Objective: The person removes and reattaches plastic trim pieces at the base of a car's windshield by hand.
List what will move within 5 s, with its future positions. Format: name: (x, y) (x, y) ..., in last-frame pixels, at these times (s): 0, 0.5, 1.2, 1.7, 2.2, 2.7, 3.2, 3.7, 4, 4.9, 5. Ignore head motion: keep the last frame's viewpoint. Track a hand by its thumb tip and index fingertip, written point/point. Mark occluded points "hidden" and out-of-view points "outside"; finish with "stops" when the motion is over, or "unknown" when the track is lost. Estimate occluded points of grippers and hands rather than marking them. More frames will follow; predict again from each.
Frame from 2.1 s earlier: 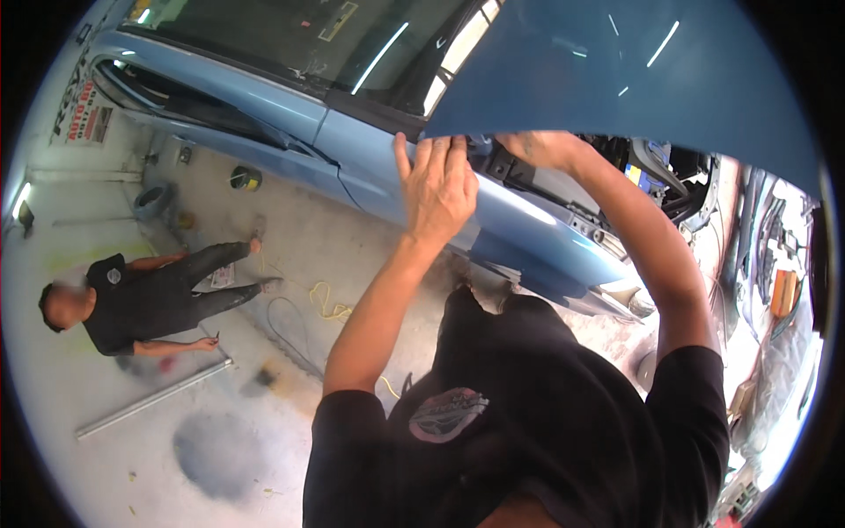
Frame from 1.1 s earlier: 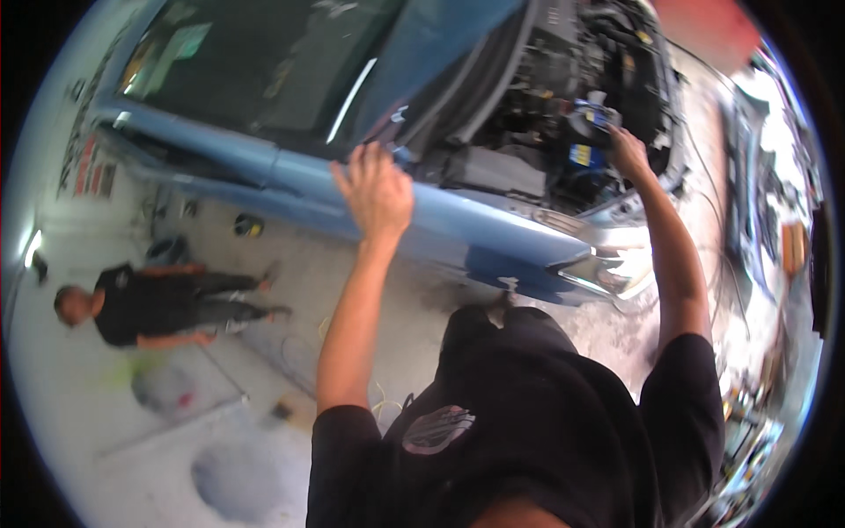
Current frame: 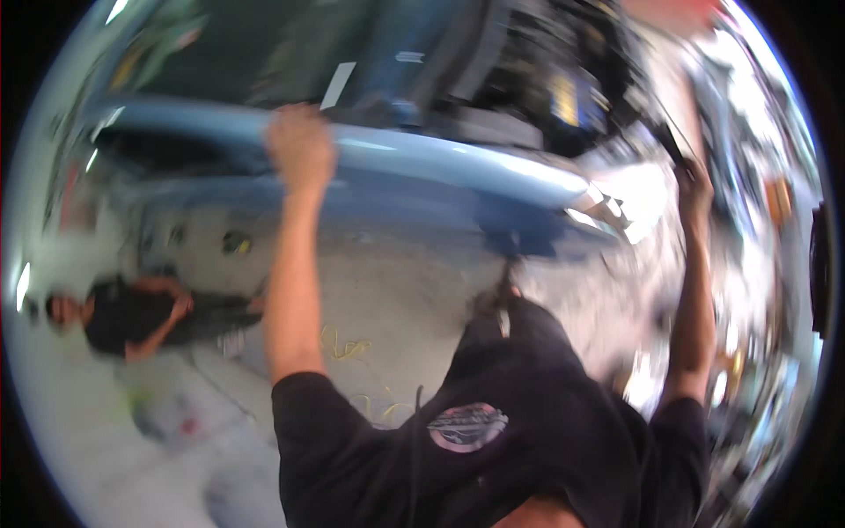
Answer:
curved black plastic trim piece: (667, 141) (683, 303) (712, 199) (730, 211) (704, 87) outside outside outside outside outside outside
left hand: (317, 126)/(309, 112) (289, 131)/(277, 117) (572, 315)/(569, 322) (660, 166)/(657, 172) (666, 68)/(661, 69) outside outside outside outside outside outside
right hand: (675, 168)/(678, 157) (674, 316)/(674, 314) (719, 216)/(714, 212) (736, 223)/(733, 223) (714, 97)/(713, 97) outside outside outside outside outside outside

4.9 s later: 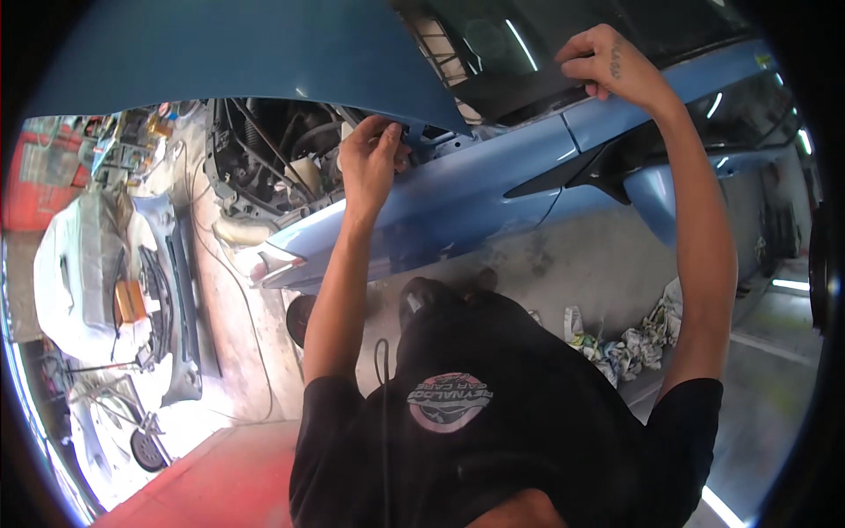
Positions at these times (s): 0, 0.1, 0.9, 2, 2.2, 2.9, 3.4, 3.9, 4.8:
curved black plastic trim piece: (515, 94) (509, 93) (506, 113) (502, 120) (506, 115) stops
left hand: (396, 123)/(397, 118) (398, 119)/(400, 115) (427, 100)/(437, 92) (409, 108)/(414, 107) (408, 107)/(413, 103) (408, 118)/(417, 106) (412, 109)/(417, 107) (421, 99)/(420, 100) (423, 110)/(420, 112)
right hand: (567, 69)/(562, 61) (552, 68)/(546, 60) (541, 103)/(529, 83) (550, 102)/(539, 90) (556, 97)/(545, 86) (559, 102)/(548, 91) stops

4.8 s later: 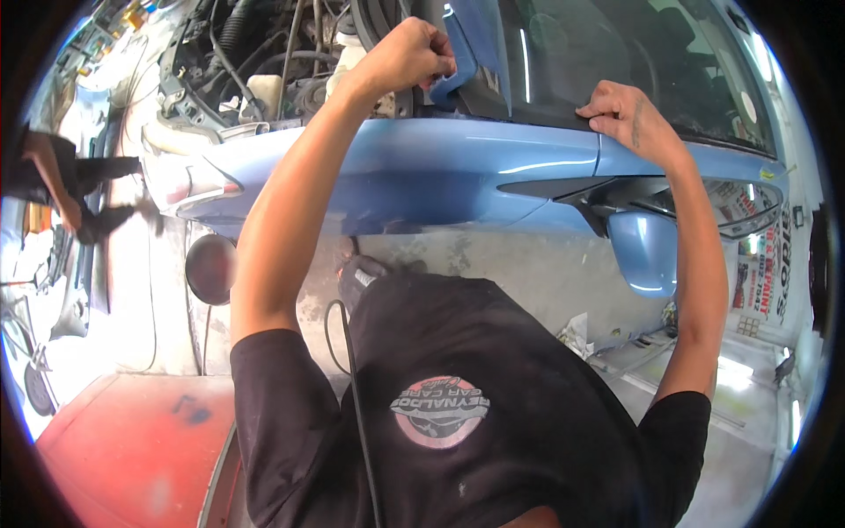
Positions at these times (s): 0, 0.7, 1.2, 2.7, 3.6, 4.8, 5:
curved black plastic trim piece: (539, 114) (519, 109) (499, 103) (491, 104) (528, 117) (523, 112) (520, 118)
left hand: (453, 67)/(447, 68) (473, 60)/(459, 65) (475, 75)/(467, 68) (454, 71)/(464, 67) (460, 49)/(460, 47) (452, 76)/(432, 59) (449, 86)/(427, 64)
right hand: (596, 123)/(585, 113) (598, 127)/(600, 117) (601, 130)/(606, 123) (517, 114)/(512, 109) (502, 112)/(504, 104) (494, 87)/(506, 83) (495, 86)/(496, 76)

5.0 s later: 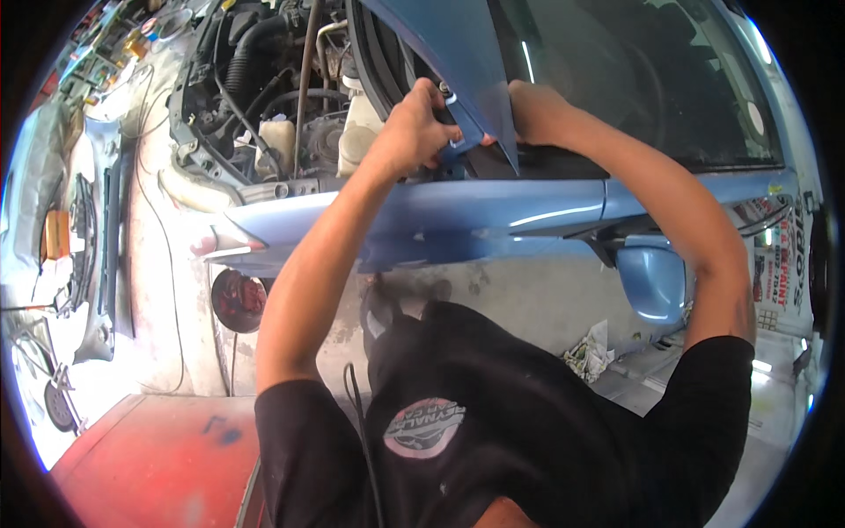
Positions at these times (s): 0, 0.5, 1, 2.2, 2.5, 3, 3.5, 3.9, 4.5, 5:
left hand: (461, 131)/(438, 109) (429, 112)/(423, 121) (419, 156)/(454, 135) (404, 230)/(422, 210) (363, 342)/(358, 333) (345, 380)/(340, 373) (292, 401)/(291, 394) (265, 394)/(265, 384) (199, 393)/(201, 382) (158, 391)/(164, 387)
right hand: (507, 126)/(506, 114) (543, 133)/(544, 133) (601, 195)/(591, 175) (587, 206)/(587, 172) (438, 302)/(423, 289) (445, 336)/(444, 333) (358, 367)/(366, 352) (327, 349)/(336, 341) (294, 348)/(307, 353) (167, 376)/(176, 371)

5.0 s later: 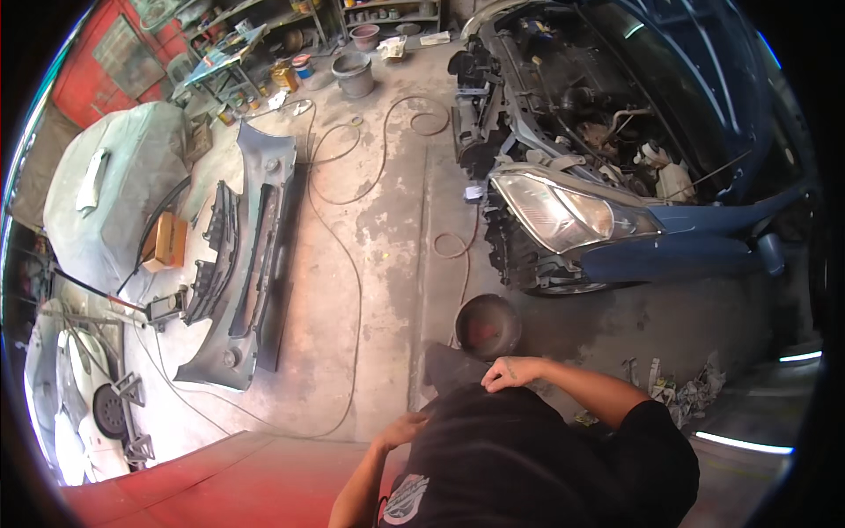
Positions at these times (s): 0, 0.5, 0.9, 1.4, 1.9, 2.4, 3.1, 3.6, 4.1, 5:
left hand: (427, 418)/(426, 415) (347, 291)/(351, 288) (353, 75)/(372, 72) (313, 5)/(332, 1) outside (359, 111)/(370, 115) (327, 180)/(330, 183) (329, 187)/(337, 185) (334, 210)/(343, 209) (271, 96)/(271, 100)
right hand: (486, 386)/(485, 383) (438, 258)/(452, 265) (417, 92)/(415, 103) (379, 24)/(373, 32) outside/(345, 5) (425, 177)/(428, 189) (444, 205)/(447, 216) (437, 158)/(444, 163) (400, 106)/(403, 110) (327, 58)/(329, 60)

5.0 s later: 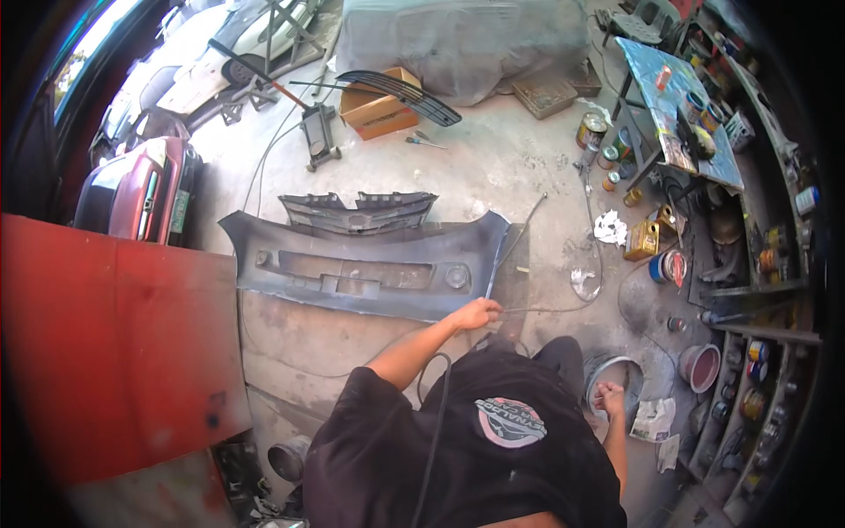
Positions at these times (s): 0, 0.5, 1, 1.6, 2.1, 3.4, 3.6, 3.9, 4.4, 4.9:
left hand: (493, 316)/(497, 308) (490, 294)/(489, 292) (495, 231)/(493, 233) (398, 145)/(401, 148) (384, 129)/(388, 141) (384, 110)/(387, 111) (384, 102)/(387, 102) stops
right hand: (597, 385)/(595, 384) (646, 262)/(644, 265) (577, 148)/(575, 152) (484, 85)/(484, 90) (477, 85)/(478, 90) (374, 115)/(374, 118) (383, 122)/(384, 122) (382, 126)/(382, 125) (387, 121)/(387, 123) (388, 122)/(389, 121)

